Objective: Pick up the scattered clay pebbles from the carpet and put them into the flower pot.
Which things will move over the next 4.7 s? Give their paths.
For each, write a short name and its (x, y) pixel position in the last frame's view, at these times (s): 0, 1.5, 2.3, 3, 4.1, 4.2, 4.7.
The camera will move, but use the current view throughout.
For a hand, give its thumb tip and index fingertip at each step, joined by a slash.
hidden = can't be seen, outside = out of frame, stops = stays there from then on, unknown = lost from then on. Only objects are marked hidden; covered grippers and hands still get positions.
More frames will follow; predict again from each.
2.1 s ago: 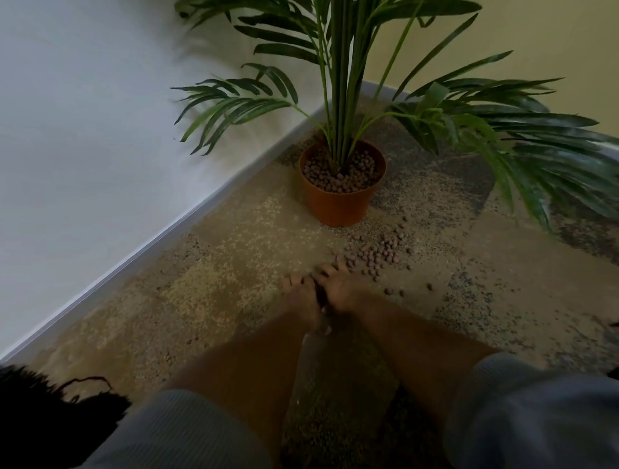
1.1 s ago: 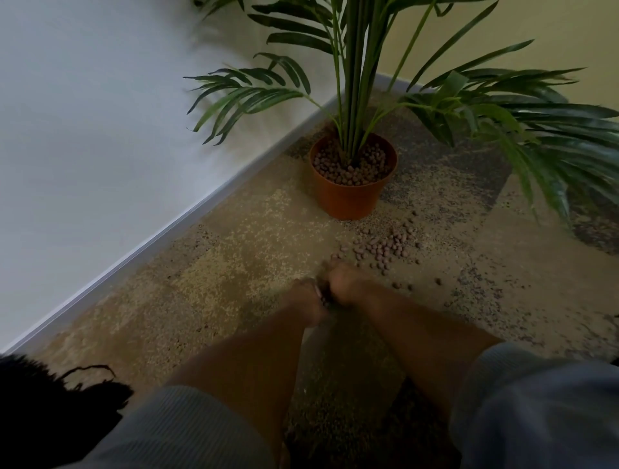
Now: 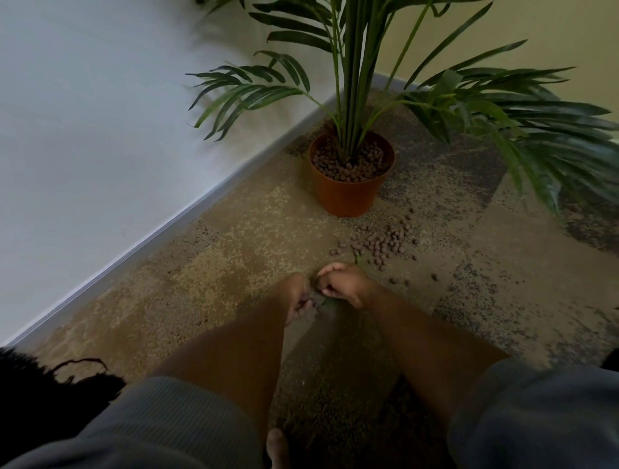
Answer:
handful of brown clay pebbles: (327, 285) (366, 160) hidden hidden hidden hidden hidden
handful of brown clay pebbles: hidden hidden hidden hidden hidden (311, 284) (309, 266)
left hand: (304, 295)/(310, 291) (311, 148)/(323, 157) (322, 272)/(324, 263) (336, 303)/(334, 294) (319, 287)/(324, 278) (316, 282)/(321, 272) (305, 250)/(314, 249)
right hand: (322, 286)/(317, 278) (375, 155)/(369, 158) (326, 265)/(327, 239) (333, 268)/(331, 257) (332, 256)/(332, 253) (337, 255)/(335, 253) (350, 255)/(341, 254)

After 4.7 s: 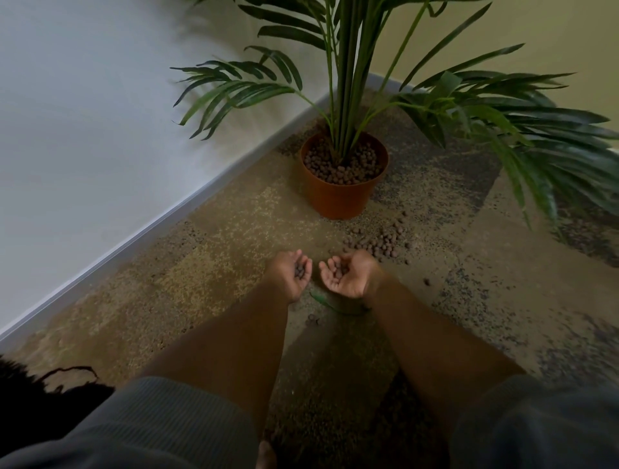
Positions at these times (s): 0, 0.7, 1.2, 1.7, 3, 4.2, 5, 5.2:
handful of brown clay pebbles: (339, 272) (350, 171) hidden hidden hidden hidden hidden hidden
handful of brown clay pebbles: (300, 271) (320, 170) hidden hidden hidden hidden hidden hidden
handful of brown clay pebbles: hidden hidden hidden hidden (357, 283) (366, 266) (369, 259) (369, 239)
left hand: (296, 254)/(306, 253) (312, 162)/(327, 153) (289, 191)/(299, 183) (299, 274)/(303, 269) (313, 273)/(313, 277) (328, 248)/(332, 249) (332, 242)/(329, 243) (331, 234)/(332, 228)
right hand: (342, 259)/(333, 259) (359, 161)/(345, 151) (338, 187)/(327, 188) (318, 283)/(312, 282) (350, 280)/(347, 274) (360, 252)/(353, 253) (369, 247)/(361, 245) (370, 228)/(360, 227)

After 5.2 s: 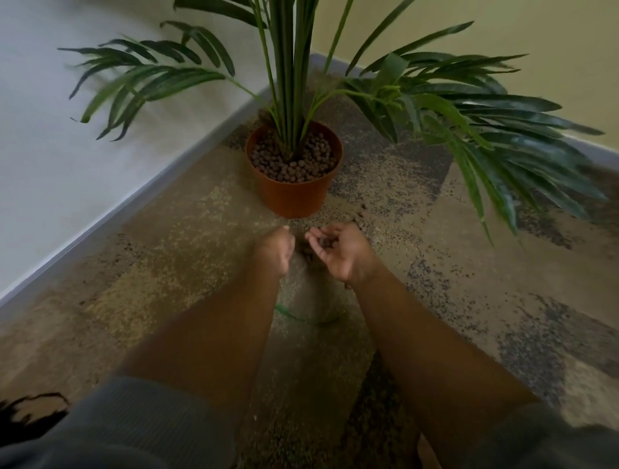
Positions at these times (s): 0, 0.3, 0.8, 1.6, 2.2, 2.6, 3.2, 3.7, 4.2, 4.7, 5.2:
handful of brown clay pebbles: (327, 241) (324, 187) hidden hidden hidden hidden hidden hidden hidden hidden hidden
handful of brown clay pebbles: hidden hidden hidden hidden hidden hidden hidden hidden (333, 267) (347, 273) (340, 273)
left hand: (288, 236)/(289, 229) (254, 179)/(260, 174) (259, 155)/(277, 157) (344, 305)/(337, 286) (337, 297)/(335, 296) (320, 277)/(310, 254) (323, 272)/(322, 251) (316, 259)/(323, 247) (311, 268)/(312, 260) (319, 276)/(321, 269) (313, 265)/(318, 261)
right hand: (327, 228)/(317, 228) (331, 173)/(313, 173) (333, 155)/(323, 155) (348, 276)/(346, 276) (370, 279)/(365, 273) (388, 279)/(390, 274) (339, 269)/(331, 263) (327, 263)/(323, 257) (334, 263)/(333, 267) (343, 260)/(336, 259) (330, 259)/(326, 256)

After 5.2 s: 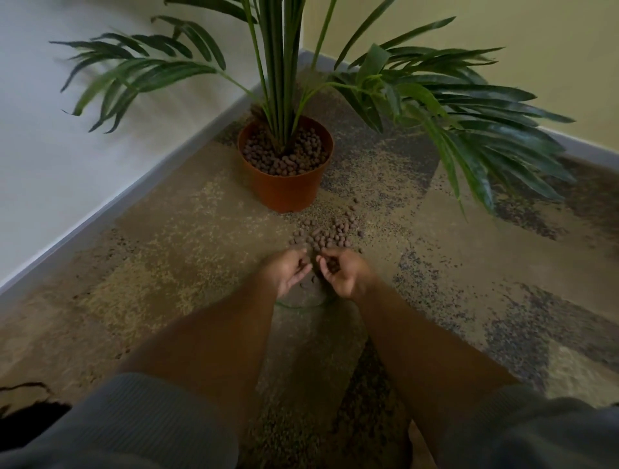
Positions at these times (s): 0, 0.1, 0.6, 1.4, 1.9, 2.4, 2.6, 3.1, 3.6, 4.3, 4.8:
handful of brown clay pebbles: (332, 264) (328, 252) (307, 158) hidden hidden hidden hidden hidden hidden hidden hidden
handful of brown clay pebbles: (301, 266) (293, 259) (274, 159) hidden hidden hidden hidden hidden hidden hidden hidden
handful of brown clay pebbles: hidden hidden hidden hidden hidden hidden hidden hidden hidden (314, 245) (311, 220)
handful of brown clay pebbles: hidden hidden hidden hidden hidden hidden hidden hidden hidden (287, 258) (276, 233)
left hand: (305, 257)/(310, 253) (292, 248)/(302, 244) (256, 148)/(266, 143) (245, 197)/(253, 190) (295, 240)/(291, 215) (298, 239)/(301, 227) (298, 241)/(297, 229) (295, 242)/(296, 233) (293, 255)/(294, 258) (279, 241)/(296, 237) (263, 223)/(275, 214)
right hand: (322, 251)/(318, 248) (317, 238)/(313, 236) (319, 137)/(296, 135) (308, 199)/(301, 197) (309, 237)/(314, 225) (303, 228)/(302, 219) (304, 233)/(303, 224) (309, 235)/(311, 230) (309, 239)/(309, 240) (303, 236)/(299, 231) (313, 203)/(295, 201)

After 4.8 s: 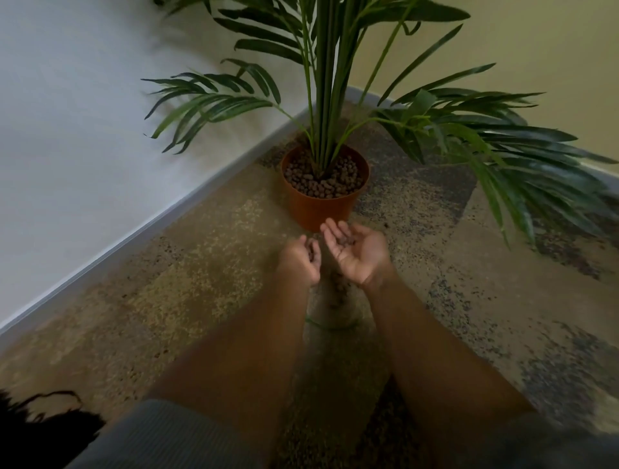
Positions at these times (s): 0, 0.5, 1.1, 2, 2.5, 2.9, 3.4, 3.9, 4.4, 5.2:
handful of brown clay pebbles: (345, 241) (342, 177) hidden hidden hidden hidden hidden hidden hidden hidden
handful of brown clay pebbles: (310, 251) (311, 179) hidden hidden hidden hidden hidden hidden hidden hidden
handful of brown clay pebbles: hidden hidden hidden (340, 291) (348, 288) (365, 282) (344, 233) (343, 176) hidden hidden
handful of brown clay pebbles: hidden hidden hidden hidden hidden (323, 291) (312, 231) (305, 175) hidden hidden
left hand: (300, 241)/(310, 233) (291, 162)/(317, 167) (307, 250)/(308, 242) (331, 311)/(330, 299) (338, 306)/(337, 302) (325, 285)/(335, 278) (300, 217)/(314, 210) (293, 165)/(314, 161) (316, 206)/(325, 213) (345, 279)/(346, 269)
right hand: (348, 225)/(332, 222) (347, 164)/(336, 162) (343, 257)/(340, 261) (338, 290)/(335, 289) (349, 284)/(346, 279) (358, 273)/(353, 268) (348, 216)/(333, 215) (338, 170)/(335, 170) (341, 219)/(331, 218) (351, 270)/(349, 268)

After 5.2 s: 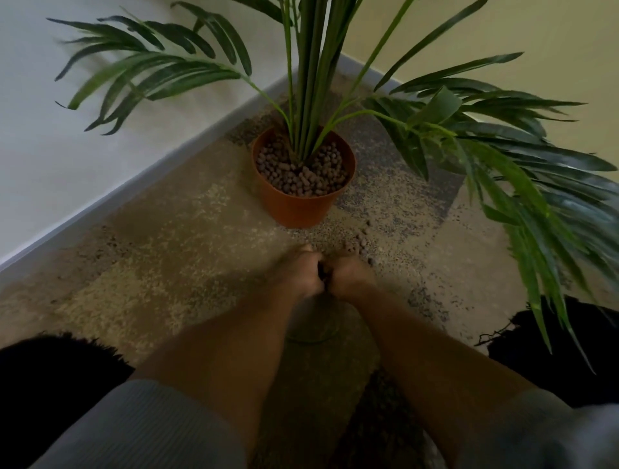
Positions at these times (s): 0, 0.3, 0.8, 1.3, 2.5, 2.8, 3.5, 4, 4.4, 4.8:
handful of brown clay pebbles: (325, 274) (328, 281) (326, 295) (331, 296) (324, 173) hidden hidden hidden hidden hidden
handful of brown clay pebbles: hidden hidden hidden hidden hidden hidden (357, 269) (346, 277) (335, 272) (329, 276)
left hand: (320, 285)/(322, 274) (321, 290)/(321, 275) (317, 296)/(312, 290) (305, 285)/(309, 289) (265, 149)/(278, 157) (275, 195)/(287, 195) (309, 314)/(306, 297) (312, 294)/(309, 292) (307, 292)/(310, 286) (299, 266)/(309, 262)
right hand: (328, 276)/(326, 272) (324, 280)/(318, 268) (324, 294)/(314, 287) (322, 289)/(317, 278) (329, 174)/(322, 165) (336, 212)/(328, 207) (347, 278)/(363, 273) (338, 277)/(346, 266) (334, 272)/(330, 260) (321, 269)/(322, 264)

